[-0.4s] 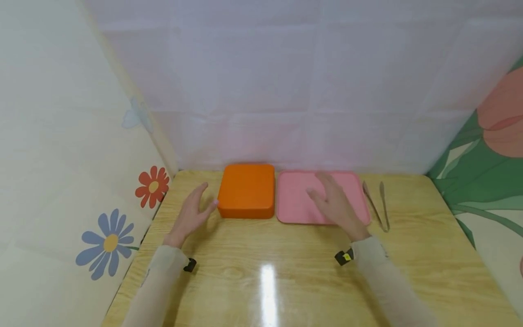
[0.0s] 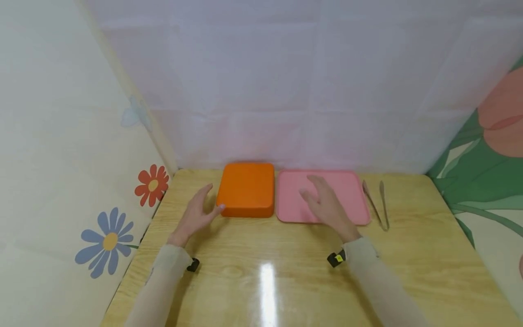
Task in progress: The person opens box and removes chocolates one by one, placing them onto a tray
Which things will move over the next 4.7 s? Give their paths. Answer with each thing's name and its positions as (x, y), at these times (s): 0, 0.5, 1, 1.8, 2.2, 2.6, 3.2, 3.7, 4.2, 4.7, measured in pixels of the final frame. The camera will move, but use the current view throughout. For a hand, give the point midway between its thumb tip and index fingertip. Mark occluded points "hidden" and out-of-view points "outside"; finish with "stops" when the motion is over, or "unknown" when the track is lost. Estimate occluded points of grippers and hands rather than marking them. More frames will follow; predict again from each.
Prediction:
left hand: (209, 194) (212, 199) (214, 203) (219, 202) stops
right hand: (295, 181) (286, 185) (280, 186) (271, 190) (266, 190) (262, 191) (259, 192) stops

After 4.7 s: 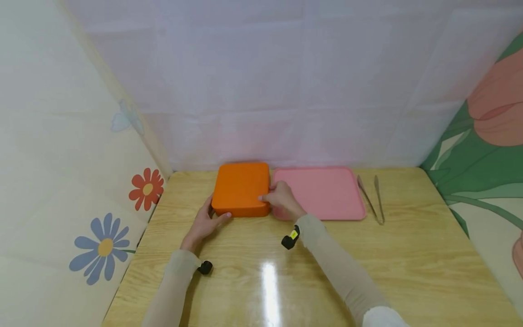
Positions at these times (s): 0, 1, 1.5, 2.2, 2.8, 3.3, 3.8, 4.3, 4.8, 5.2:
orange square box lid: (241, 184) (241, 184) (241, 183) (241, 181) (239, 182) (236, 187) (236, 193) (237, 198) (238, 205) (239, 211)
left hand: (215, 201) (215, 201) (212, 196) (208, 191) (204, 189) (199, 191) (198, 194) (199, 199) (200, 207) (201, 212)
right hand: (255, 195) (256, 195) (255, 193) (255, 191) (254, 192) (252, 196) (253, 201) (254, 204) (256, 207) (258, 210)

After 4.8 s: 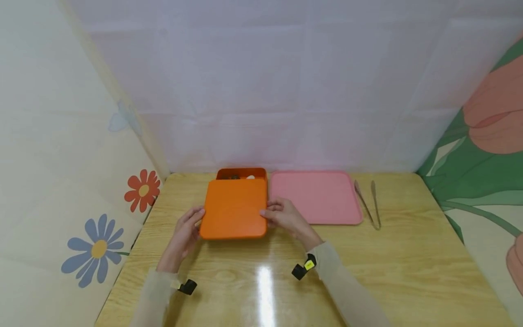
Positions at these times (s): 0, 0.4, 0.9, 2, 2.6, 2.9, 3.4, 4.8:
orange square box lid: (235, 208) (236, 213) (237, 221) (233, 236) (234, 241) (234, 242) (233, 246) (236, 249)
left hand: (197, 209) (197, 214) (198, 220) (195, 231) (196, 234) (196, 237) (194, 240) (199, 247)
right hand: (253, 210) (255, 213) (256, 222) (254, 235) (255, 239) (255, 241) (254, 246) (254, 248)

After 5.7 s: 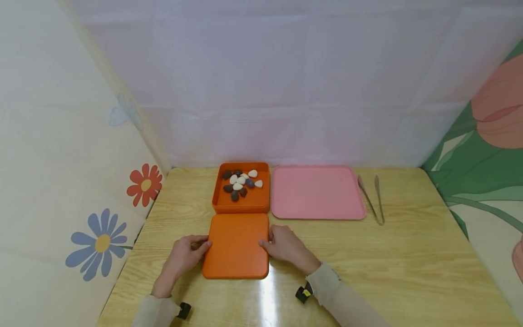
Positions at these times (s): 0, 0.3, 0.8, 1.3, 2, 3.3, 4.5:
left hand: (201, 241) (201, 242) (201, 241) (201, 233) (202, 210) (211, 195) (212, 195)
right hand: (256, 244) (256, 243) (256, 243) (259, 241) (267, 232) (305, 210) (348, 191)

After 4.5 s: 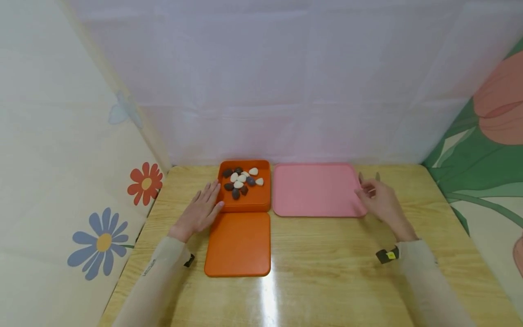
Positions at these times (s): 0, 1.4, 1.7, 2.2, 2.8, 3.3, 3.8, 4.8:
metal tongs: (372, 189) (372, 189) (373, 194) (374, 194) (372, 194) (376, 193) (376, 189) (355, 183)
right hand: (350, 189) (364, 190) (365, 191) (367, 194) (366, 198) (371, 198) (371, 193) (350, 186)

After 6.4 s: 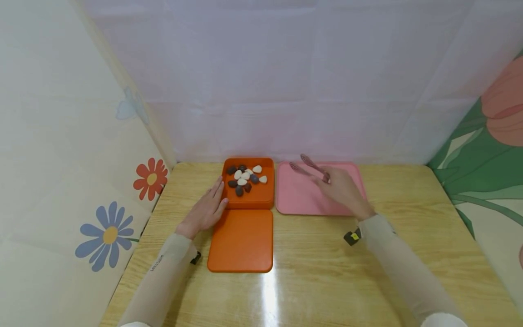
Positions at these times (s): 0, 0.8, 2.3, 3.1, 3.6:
metal tongs: (312, 172) (286, 177) (263, 188) stops
right hand: (304, 174) (279, 181) (261, 192) (256, 191) (256, 191)

